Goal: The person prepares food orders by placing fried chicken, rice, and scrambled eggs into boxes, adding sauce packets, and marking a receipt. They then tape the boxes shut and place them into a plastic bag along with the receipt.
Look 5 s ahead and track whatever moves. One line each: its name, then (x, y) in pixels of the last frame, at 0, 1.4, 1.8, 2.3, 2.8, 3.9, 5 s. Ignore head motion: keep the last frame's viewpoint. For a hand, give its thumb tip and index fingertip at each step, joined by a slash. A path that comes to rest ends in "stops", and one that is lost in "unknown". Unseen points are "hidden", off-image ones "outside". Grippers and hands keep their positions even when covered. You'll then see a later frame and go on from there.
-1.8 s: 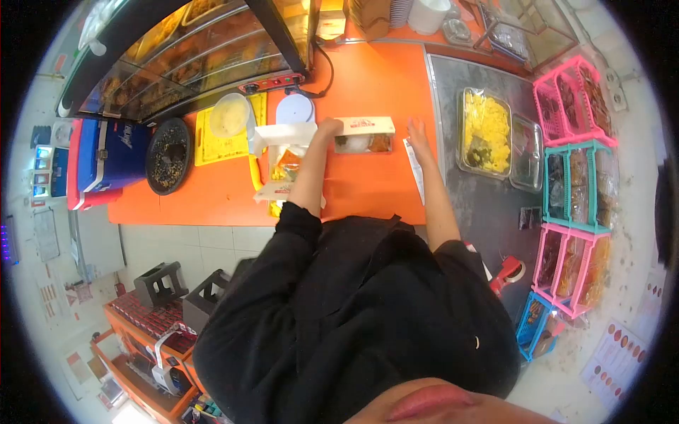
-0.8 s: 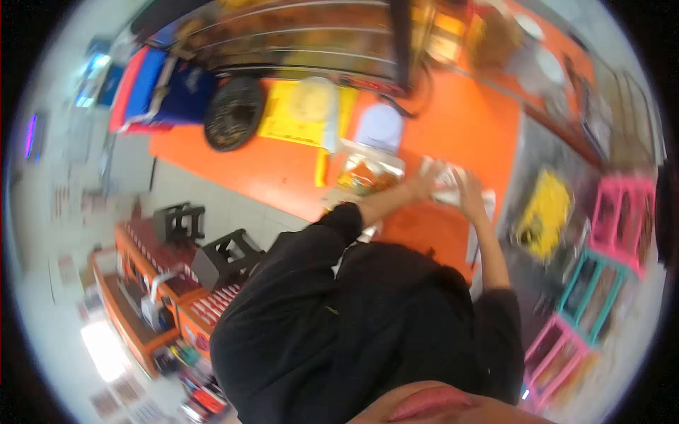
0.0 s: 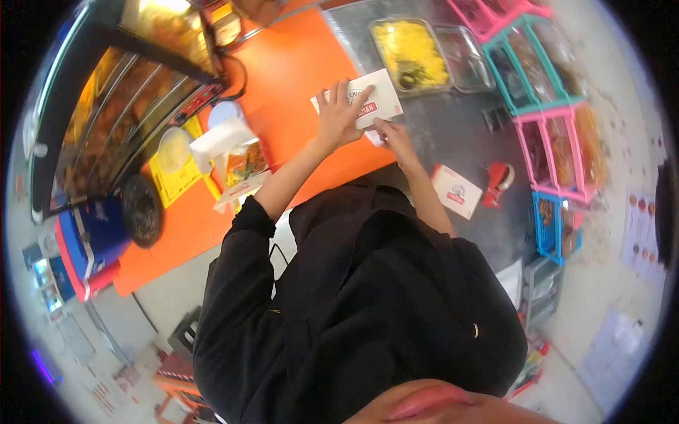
white and red chicken takeaway box: (361, 104) (464, 192) stops
white and red chicken takeaway box: (233, 155) (235, 156) (247, 160) (296, 142) (296, 142) (354, 131) (482, 203)
left hand: (368, 119)/(372, 84) (239, 109)/(233, 103) (210, 163)/(219, 166) (260, 136)/(264, 142) (277, 161)/(285, 128) (346, 152)/(355, 122) (493, 201)/(498, 184)
right hand: (375, 119)/(372, 125) (502, 202)/(500, 199) (269, 122)/(280, 111) (305, 121)/(321, 107) (304, 160)/(289, 120) (357, 154)/(358, 153) (490, 305)/(492, 304)

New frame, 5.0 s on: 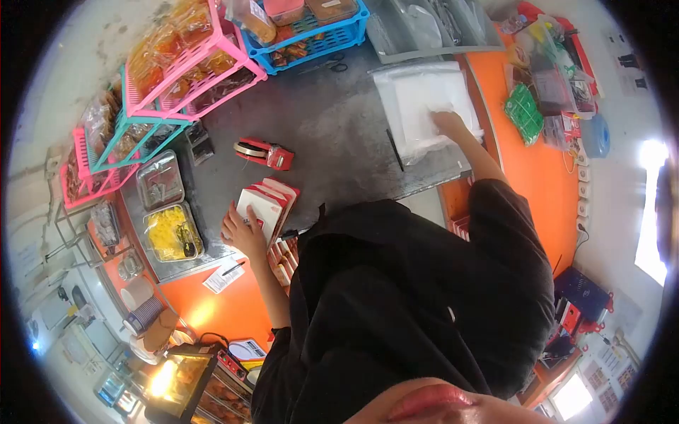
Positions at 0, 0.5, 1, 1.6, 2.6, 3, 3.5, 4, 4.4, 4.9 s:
printed paper receipt: (224, 276) (224, 276) (224, 276) (224, 276) (174, 288) (205, 294) (206, 267) (212, 250) (211, 250) (248, 226)
left hand: (251, 205)/(233, 200) (222, 234)/(223, 232) (230, 237)/(239, 225) (231, 296)/(232, 285) (176, 296)/(168, 290) (204, 299)/(193, 287) (199, 281)/(190, 260) (209, 256)/(191, 239) (207, 261)/(188, 249) (233, 257)/(221, 253)
right hand: (437, 121)/(438, 117) (402, 117)/(396, 109) (247, 178)/(248, 188) (268, 162)/(269, 164) (183, 289)/(179, 281) (208, 229)/(200, 209) (272, 166)/(276, 166) (294, 163)/(298, 162) (242, 240)/(255, 243) (269, 185)/(281, 182)

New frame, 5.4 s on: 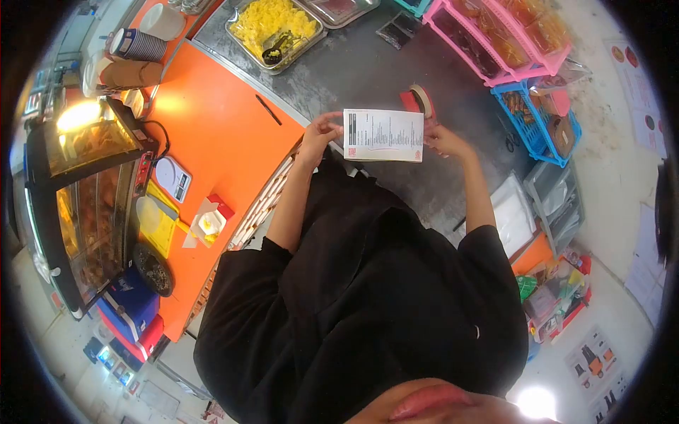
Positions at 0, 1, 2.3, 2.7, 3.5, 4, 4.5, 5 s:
clear plastic carrier bag: hidden hidden (526, 350) (528, 300) (489, 253) (512, 258) (519, 251) (515, 255)
left hand: (343, 127)/(340, 111) (329, 111)/(345, 111) (510, 295)/(523, 280) (538, 274)/(538, 269) (494, 240)/(493, 236) (508, 231)/(512, 224) (510, 218)/(513, 215) (512, 227)/(523, 230)
right hand: (420, 137)/(422, 142) (483, 212)/(487, 206) (540, 348)/(549, 341) (547, 318)/(552, 307) (498, 256)/(500, 252) (526, 277)/(526, 279) (534, 274)/(542, 273) (527, 272)/(548, 265)

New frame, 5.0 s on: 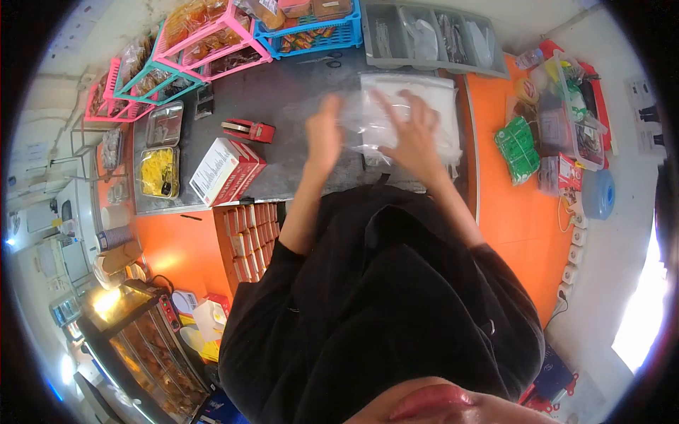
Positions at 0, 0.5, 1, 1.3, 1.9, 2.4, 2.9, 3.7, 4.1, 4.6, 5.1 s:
white and red chicken takeaway box: (220, 172) (220, 172) (220, 172) (220, 172) (220, 172) (220, 172) (220, 172) (225, 171) (232, 171) (226, 174) (238, 196)
printed paper receipt: (213, 170) (213, 170) (213, 170) (213, 170) (213, 170) (213, 170) (213, 170) (219, 169) (226, 169) (221, 173) (229, 191)
clear plastic carrier bag: (363, 125) (353, 173) (312, 179) (309, 173) (310, 167) (306, 173) (305, 162) (266, 179) stops
left hand: (323, 114)/(329, 102) (300, 193)/(301, 187) (270, 207)/(262, 187) (280, 196)/(276, 191) (281, 184)/(280, 175) (292, 183)/(287, 169) (294, 180)/(283, 152) (186, 187)/(208, 181) (202, 178)/(220, 166) (201, 179)/(217, 168) (204, 194)/(228, 185)
right hand: (412, 118)/(395, 82) (414, 158)/(401, 146) (369, 150)/(355, 136) (340, 150)/(338, 140) (319, 174)/(292, 154) (314, 179)/(295, 162) (318, 163)/(290, 144) (224, 128)/(234, 140) (226, 136)/(231, 152) (222, 138)/(223, 154) (239, 146)/(238, 165)

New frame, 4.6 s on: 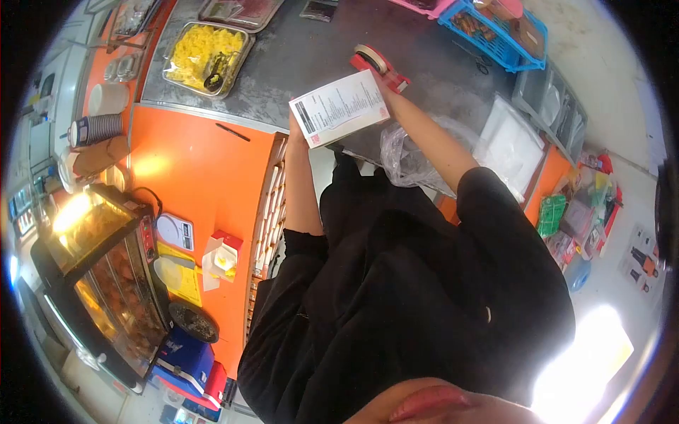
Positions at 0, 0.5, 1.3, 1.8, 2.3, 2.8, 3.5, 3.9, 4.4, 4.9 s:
white and red chicken takeaway box: (339, 109) (407, 170) (434, 150) (434, 148) (434, 148) (428, 143) (436, 150) (428, 148) (400, 141) (400, 141)
printed paper receipt: (337, 105) (407, 162) (434, 146) (434, 142) (434, 142) (428, 137) (437, 145) (430, 145) (401, 141) (401, 141)
clear plastic carrier bag: (416, 157) (416, 157) (416, 157) (440, 158) (440, 159) (437, 151) (456, 158) (461, 158) (463, 135) (463, 135)
thin clear disposable plastic gloves: (550, 105) (550, 105) (550, 105) (550, 105) (550, 105) (550, 105) (550, 105) (550, 105) (554, 99) (578, 116)
left hand: (290, 95)/(316, 90) (337, 133)/(372, 137) (391, 127)/(409, 128) (389, 174)/(390, 162) (393, 179)/(397, 172) (388, 152)/(389, 131) (410, 187)/(404, 152) (420, 184)/(422, 154) (515, 160)/(521, 137) (588, 131)/(583, 118)
right hand: (358, 65)/(345, 82) (432, 113)/(410, 128) (447, 115)/(429, 125) (455, 155)/(452, 145) (465, 150)/(461, 138) (464, 134)/(458, 115) (506, 152)/(506, 119) (514, 163)/(513, 146) (558, 111)/(568, 109) (589, 132)/(586, 130)

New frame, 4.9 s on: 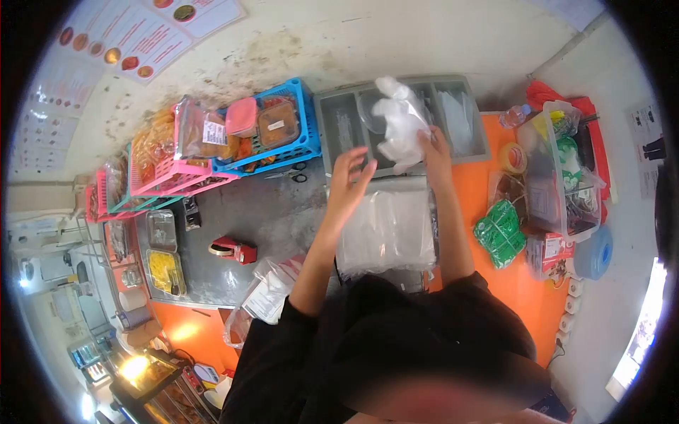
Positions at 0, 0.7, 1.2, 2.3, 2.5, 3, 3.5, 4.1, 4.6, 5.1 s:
clear plastic carrier bag: (265, 295) (265, 295) (265, 295) (265, 295) (265, 295) (265, 295) (265, 295) (253, 304) (217, 359) (221, 354)
thin clear disposable plastic gloves: (400, 124) (383, 123) (387, 126) (415, 128) (408, 126) (476, 136) (364, 264) (209, 267) (256, 319) hidden
left hand: (372, 162)/(363, 149) (388, 112)/(382, 110) (392, 118)/(384, 111) (398, 111)/(392, 112) (404, 117)/(398, 114) (385, 125)/(378, 121) (248, 310)/(240, 307) (261, 316)/(259, 313) (215, 364)/(207, 360) (216, 355)/(209, 352)
right hand: (421, 130)/(422, 128) (394, 124)/(401, 116) (404, 122)/(407, 122) (431, 124)/(429, 123) (425, 124)/(424, 124) (496, 153)/(495, 148) (348, 319)/(350, 307) (232, 304)/(225, 296) (238, 334)/(239, 334) (253, 314)/(251, 305)

